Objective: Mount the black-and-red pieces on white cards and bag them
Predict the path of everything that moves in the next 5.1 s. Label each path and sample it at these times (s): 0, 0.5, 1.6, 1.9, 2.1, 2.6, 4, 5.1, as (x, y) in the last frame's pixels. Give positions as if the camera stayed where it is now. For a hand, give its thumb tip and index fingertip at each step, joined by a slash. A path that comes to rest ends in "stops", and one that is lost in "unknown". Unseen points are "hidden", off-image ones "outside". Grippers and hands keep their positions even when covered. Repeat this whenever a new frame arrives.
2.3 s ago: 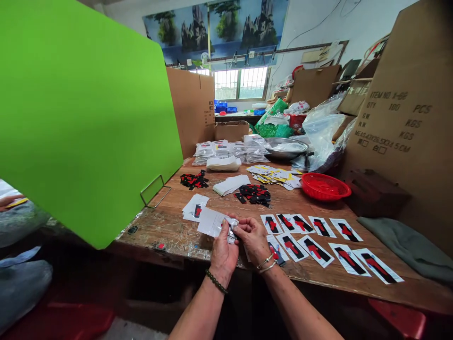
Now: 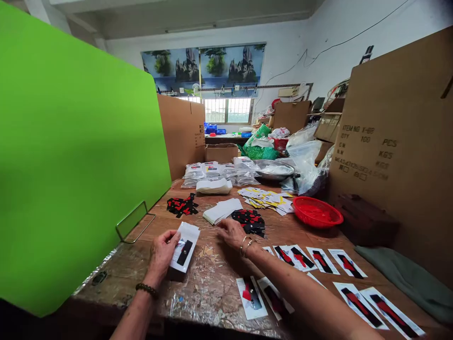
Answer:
white-backed clear plastic bag: hidden (218, 212) (220, 245) (224, 265) (227, 269) (224, 273) (227, 297) (239, 296)
left hand: (184, 233)/(182, 236) (182, 242)/(182, 240) (226, 267)/(222, 260) (231, 289)/(224, 280) (234, 296)/(230, 290) (220, 291)/(221, 303) (238, 286)/(240, 286) (248, 287)/(251, 290)
right hand: (219, 232)/(216, 231) (214, 220)/(215, 223) (226, 261)/(221, 262) (233, 281)/(231, 288) (234, 294)/(236, 304) (233, 290)/(228, 301) (264, 275)/(258, 272) unknown

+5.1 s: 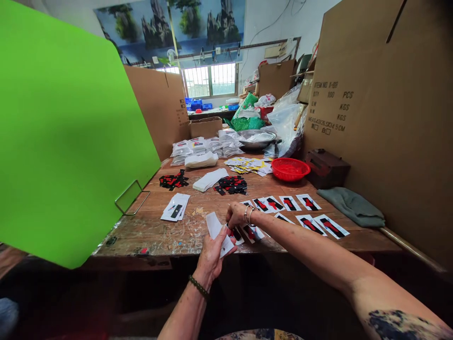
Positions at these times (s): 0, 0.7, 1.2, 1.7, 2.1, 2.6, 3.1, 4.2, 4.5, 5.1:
white-backed clear plastic bag: (219, 233) (193, 231) (195, 228) (196, 225) (201, 226) (202, 226) (210, 229) (196, 215) (170, 209) (172, 208)
white card with black-and-red piece: hidden (220, 241) (219, 238) (213, 239) (212, 235) (209, 233) (210, 232) (193, 217) (169, 210) (169, 210)
left hand: (225, 227)/(227, 229) (195, 217)/(202, 219) (199, 215)/(204, 214) (199, 213)/(203, 212) (207, 217)/(210, 213) (205, 218)/(212, 212) (213, 224)/(220, 219) (189, 214)/(187, 214) (168, 211)/(162, 208) (178, 208)/(177, 209)

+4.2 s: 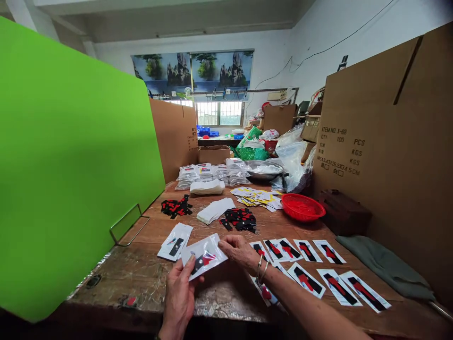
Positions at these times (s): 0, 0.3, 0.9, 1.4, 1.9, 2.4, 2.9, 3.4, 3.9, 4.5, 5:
white-backed clear plastic bag: (204, 256) (174, 244) (178, 245) stops
white card with black-and-red piece: (202, 260) (173, 246) (174, 248) stops
white-backed clear plastic bag: hidden (213, 212) (207, 207) (207, 255) (218, 265) (220, 266) (222, 264) (210, 266) (215, 262) (215, 266) (208, 278)
left hand: (198, 256)/(194, 253) (172, 245)/(165, 239) (184, 244)/(182, 243) (213, 273)/(214, 268) (225, 288)/(223, 286) (221, 285)/(223, 286) (215, 285)/(216, 294) (217, 275)/(217, 288) (211, 279)/(212, 287) (216, 264)/(219, 253) (219, 266)/(221, 255)
right hand: (220, 243)/(222, 250) (210, 222)/(208, 216) (210, 209)/(210, 212) (221, 265)/(215, 271) (220, 292)/(229, 297) (218, 289)/(227, 294) (228, 286)/(223, 293) (225, 276)/(221, 281) (225, 277)/(221, 280) (228, 273)/(220, 268) (232, 288)/(226, 273)

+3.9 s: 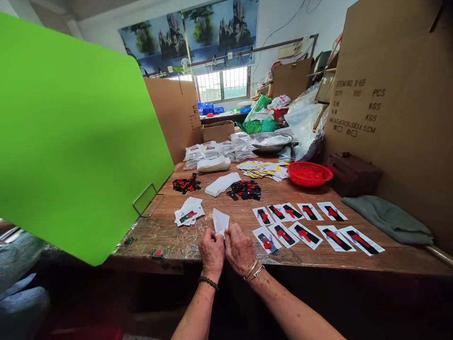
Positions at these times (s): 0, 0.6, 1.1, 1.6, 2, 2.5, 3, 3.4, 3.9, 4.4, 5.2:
white-backed clear plastic bag: (221, 223) (220, 225) (214, 233) (245, 216) (250, 213) (250, 214) (250, 215) (250, 215) (242, 214) (240, 214) (216, 217)
white card with black-and-red piece: (263, 215) (263, 215) (263, 215) (263, 215) (263, 215) (263, 215) (264, 213) (264, 212) (259, 205) (257, 204) (243, 233)
left hand: (218, 236)/(219, 241) (221, 223)/(223, 216) (223, 225)/(224, 216) (252, 208)/(257, 210) (256, 205)/(260, 208) (256, 207)/(259, 209) (257, 208)/(259, 210) (257, 208)/(260, 210) (250, 208)/(252, 208) (250, 210)/(252, 209) (218, 204)/(223, 205)
right hand: (230, 233)/(226, 236) (232, 229)/(224, 226) (234, 239)/(229, 228) (266, 204)/(263, 203) (266, 206)/(264, 207) (267, 206)/(265, 206) (263, 211)/(260, 207) (260, 213)/(260, 209) (256, 206)/(258, 202) (256, 204)/(254, 198) (243, 228)/(246, 227)

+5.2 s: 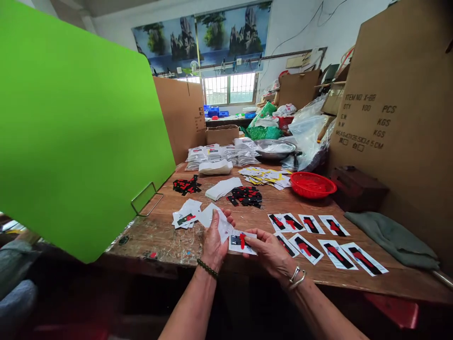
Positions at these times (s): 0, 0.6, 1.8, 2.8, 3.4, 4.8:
white-backed clear plastic bag: (215, 222) (215, 224) (221, 226) (223, 225) (229, 226) (251, 233)
white card with black-and-red piece: (242, 242) (235, 239) (234, 236) (231, 235) (236, 237) (248, 235)
left hand: (218, 209)/(223, 210) (219, 211)/(221, 211) (225, 214)/(227, 214) (222, 219)/(232, 217) (227, 222)/(233, 222) (242, 232)/(239, 235)
right hand: (243, 236)/(245, 236) (236, 235)/(240, 234) (236, 234)/(239, 234) (237, 235)/(238, 230) (239, 231)/(246, 239) (250, 231)/(251, 233)

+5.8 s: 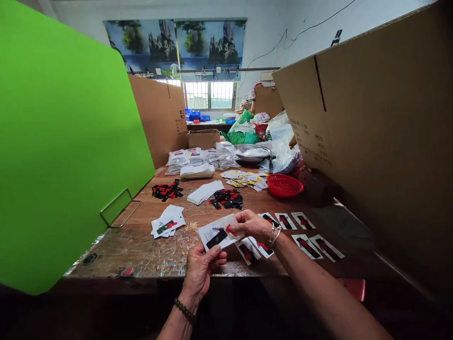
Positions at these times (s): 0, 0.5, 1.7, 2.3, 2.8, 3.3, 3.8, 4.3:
white-backed clear plastic bag: (220, 233) (213, 232) (174, 222) stops
white card with black-and-red piece: (219, 236) (212, 235) (173, 225) stops
white-backed clear plastic bag: hidden hidden (202, 196) (195, 213) (209, 218) (220, 206) (213, 241) (219, 229)
white-backed clear plastic bag: hidden hidden hidden (195, 212) (208, 219) (212, 218) (214, 221) (214, 221)
left hand: (224, 247)/(219, 243) (215, 240)/(211, 234) (171, 214)/(171, 214) (200, 210)/(196, 216) (212, 225)/(205, 225) (208, 219)/(201, 212) (214, 247)/(205, 244) (224, 254)/(218, 246)
right hand: (226, 229)/(230, 231) (223, 221)/(225, 225) (198, 200)/(197, 202) (204, 218)/(201, 217) (213, 226)/(213, 229) (225, 202)/(224, 206) (222, 235)/(225, 242) (220, 249)/(222, 255)

